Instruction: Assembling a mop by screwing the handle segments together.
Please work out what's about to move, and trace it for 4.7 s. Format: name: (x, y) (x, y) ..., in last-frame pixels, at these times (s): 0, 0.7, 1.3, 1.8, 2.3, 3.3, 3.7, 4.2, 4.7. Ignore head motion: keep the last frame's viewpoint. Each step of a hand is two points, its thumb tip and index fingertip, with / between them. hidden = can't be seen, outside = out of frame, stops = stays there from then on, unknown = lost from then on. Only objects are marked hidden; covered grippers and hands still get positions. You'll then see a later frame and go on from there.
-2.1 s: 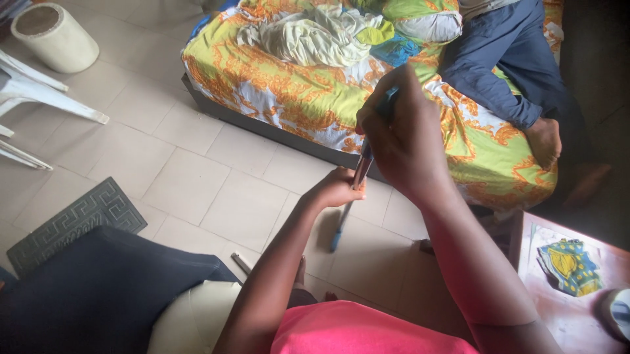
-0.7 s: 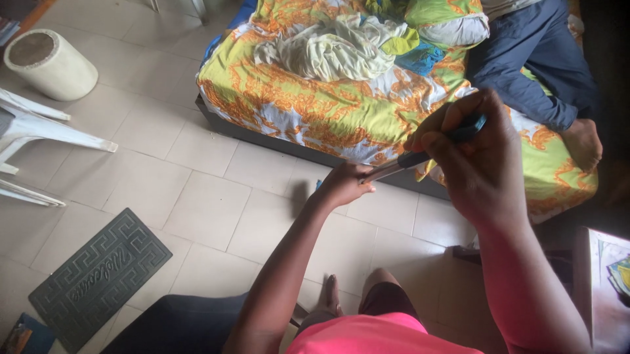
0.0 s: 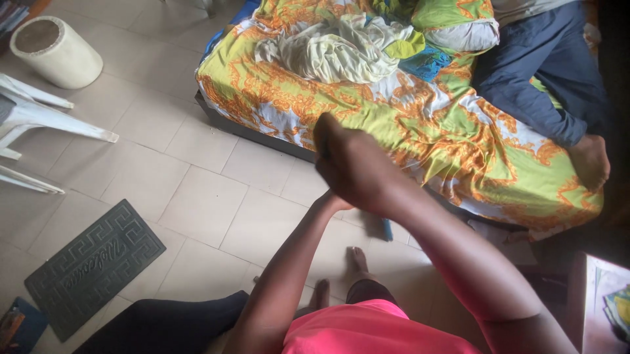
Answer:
metal-handled mop with blue grip and head: (366, 205) (336, 140) (361, 119) (336, 150) (318, 155) (283, 109) (272, 87) (306, 82) (301, 63)
left hand: (366, 169)/(374, 165) (337, 153)/(333, 148) (352, 138)/(344, 142) (334, 172)/(332, 167) (311, 162)/(310, 160) (284, 131)/(284, 127) (279, 113)/(272, 110) (316, 107)/(305, 105) (294, 92)/(290, 90)
right hand: (321, 157)/(326, 145) (339, 99)/(339, 84) (398, 5)/outside (337, 81)/(347, 40) (333, 124)/(343, 100) (272, 50)/(276, 19) (264, 16)/outside outside outside

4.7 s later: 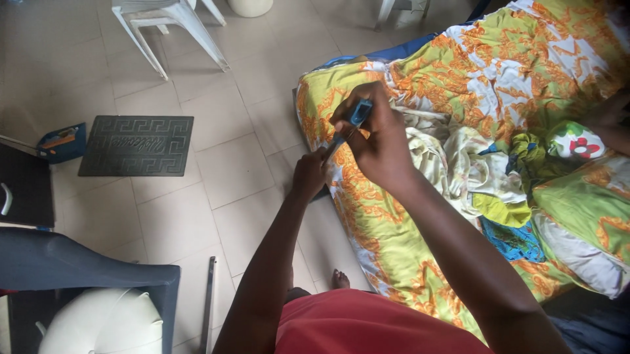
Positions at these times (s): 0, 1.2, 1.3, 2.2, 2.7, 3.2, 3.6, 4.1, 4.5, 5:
metal-handled mop with blue grip and head: (328, 154) (294, 178) (286, 176) (221, 306) (203, 347) outside outside (196, 324) (188, 350) outside
left hand: (328, 161)/(326, 157) (300, 182)/(299, 176) (292, 177)/(288, 178) (240, 293)/(238, 294) (234, 311)/(228, 306) (213, 319)/(212, 313) (213, 334)/(197, 328) (217, 290)/(207, 285) (210, 320)/(204, 310) outside
right hand: (338, 120)/(354, 103) (285, 144)/(288, 113) (275, 162)/(277, 137) (176, 241)/(172, 219) outside outside (95, 351)/(77, 321) outside outside outside

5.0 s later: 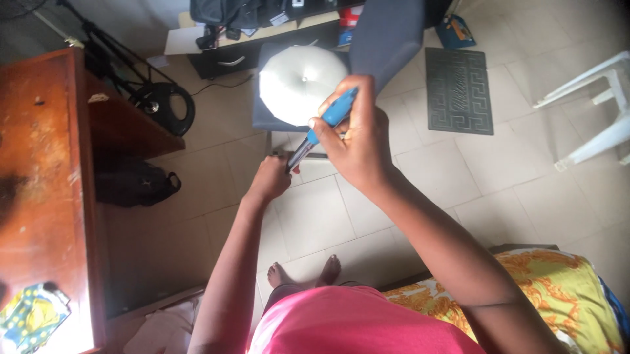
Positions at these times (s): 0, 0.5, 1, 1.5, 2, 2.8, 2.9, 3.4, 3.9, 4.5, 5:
metal-handled mop with blue grip and head: (294, 160) (253, 172) (190, 187) (141, 203) (129, 219) (150, 123) (155, 114) (144, 66) (171, 80) (129, 52) (122, 67)
left hand: (282, 174)/(295, 169) (300, 174)/(298, 149) (221, 189)/(221, 181) (174, 203)/(170, 193) (186, 196)/(187, 189) (184, 144)/(183, 139) (192, 135)/(191, 130) (181, 100)/(181, 95) (196, 108)/(195, 104) (170, 87)/(169, 77) (155, 97)/(156, 92)
right hand: (316, 116)/(338, 90) (212, 164)/(203, 141) (149, 147)/(153, 128) (88, 174)/(82, 150) outside (81, 74)/(70, 40) (82, 57)/(68, 20) outside (125, 19)/outside outside outside

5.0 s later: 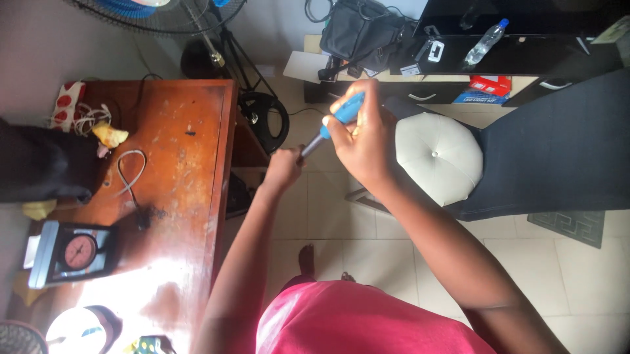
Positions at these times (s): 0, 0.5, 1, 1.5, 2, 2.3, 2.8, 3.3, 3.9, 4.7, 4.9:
metal-handled mop with blue grip and head: (307, 150) (326, 125) (320, 113) (342, 129) (340, 141) (363, 180) (409, 251) (430, 258) (481, 302) (449, 270) (452, 283)
left hand: (302, 160)/(304, 155) (329, 146)/(331, 141) (321, 128)/(324, 121) (342, 152)/(346, 147) (336, 153)/(345, 143) (350, 189)/(359, 179) (377, 233)/(391, 220) (401, 242)/(399, 233) (435, 266)/(444, 253) (427, 256)/(425, 245) (435, 265)/(436, 256)
right hand: (329, 116)/(349, 94) (328, 72)/(349, 35) (337, 80)/(362, 64) (353, 74)/(384, 50) (354, 115)/(388, 106) (386, 156)/(424, 148) (483, 271)/(556, 296) (510, 279)/(573, 286) outside (517, 291)/(586, 300) (514, 307)/(586, 317)

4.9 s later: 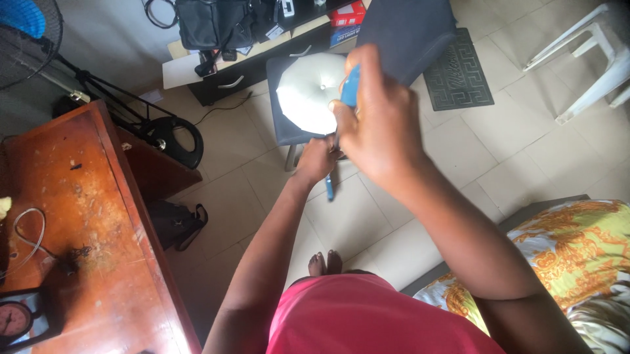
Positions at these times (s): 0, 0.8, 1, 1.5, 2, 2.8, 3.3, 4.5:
metal-handled mop with blue grip and head: (336, 144) (329, 169) (344, 168) (371, 156) (387, 140) (460, 114) (462, 120) (512, 140)
left hand: (342, 154)/(340, 148) (327, 182)/(323, 178) (344, 179)/(338, 174) (365, 165)/(366, 156) (368, 156)/(371, 146) (424, 134)/(427, 128) (424, 137)/(428, 132) (462, 155)/(465, 149)
right hand: (337, 105)/(353, 67) (363, 123)/(385, 97) (372, 130)/(394, 101) (396, 134)/(421, 106) (451, 86)/(488, 61) (560, 49)/(622, 25) (534, 75)/(584, 49) outside

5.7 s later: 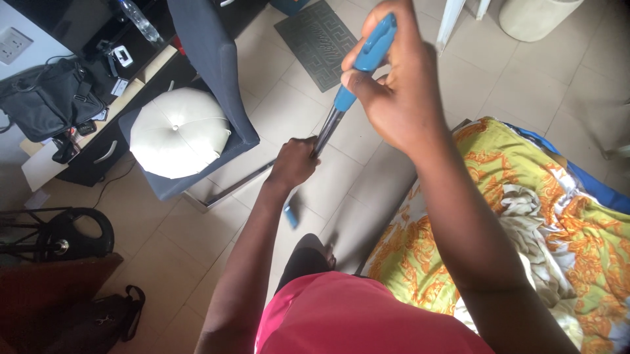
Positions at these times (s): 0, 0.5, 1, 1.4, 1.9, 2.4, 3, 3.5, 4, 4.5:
metal-handled mop with blue grip and head: (319, 146) (323, 146) (314, 111) (292, 100) (307, 87) (319, 112) (278, 234) (263, 323) (292, 317) (299, 285)
left hand: (318, 162)/(313, 155) (326, 159)/(323, 151) (324, 130)/(317, 122) (305, 131)/(306, 118) (324, 117)/(322, 111) (339, 140)/(338, 128) (313, 243)/(314, 236) (285, 318)/(293, 317) (312, 312)/(315, 312) (321, 281)/(327, 294)
right hand: (347, 70)/(366, 37) (331, 89)/(350, 60) (314, 38)/outside (291, 9)/outside (279, 41)/(288, 14) (272, 76)/(285, 60) (209, 245)/(220, 251) outside outside outside

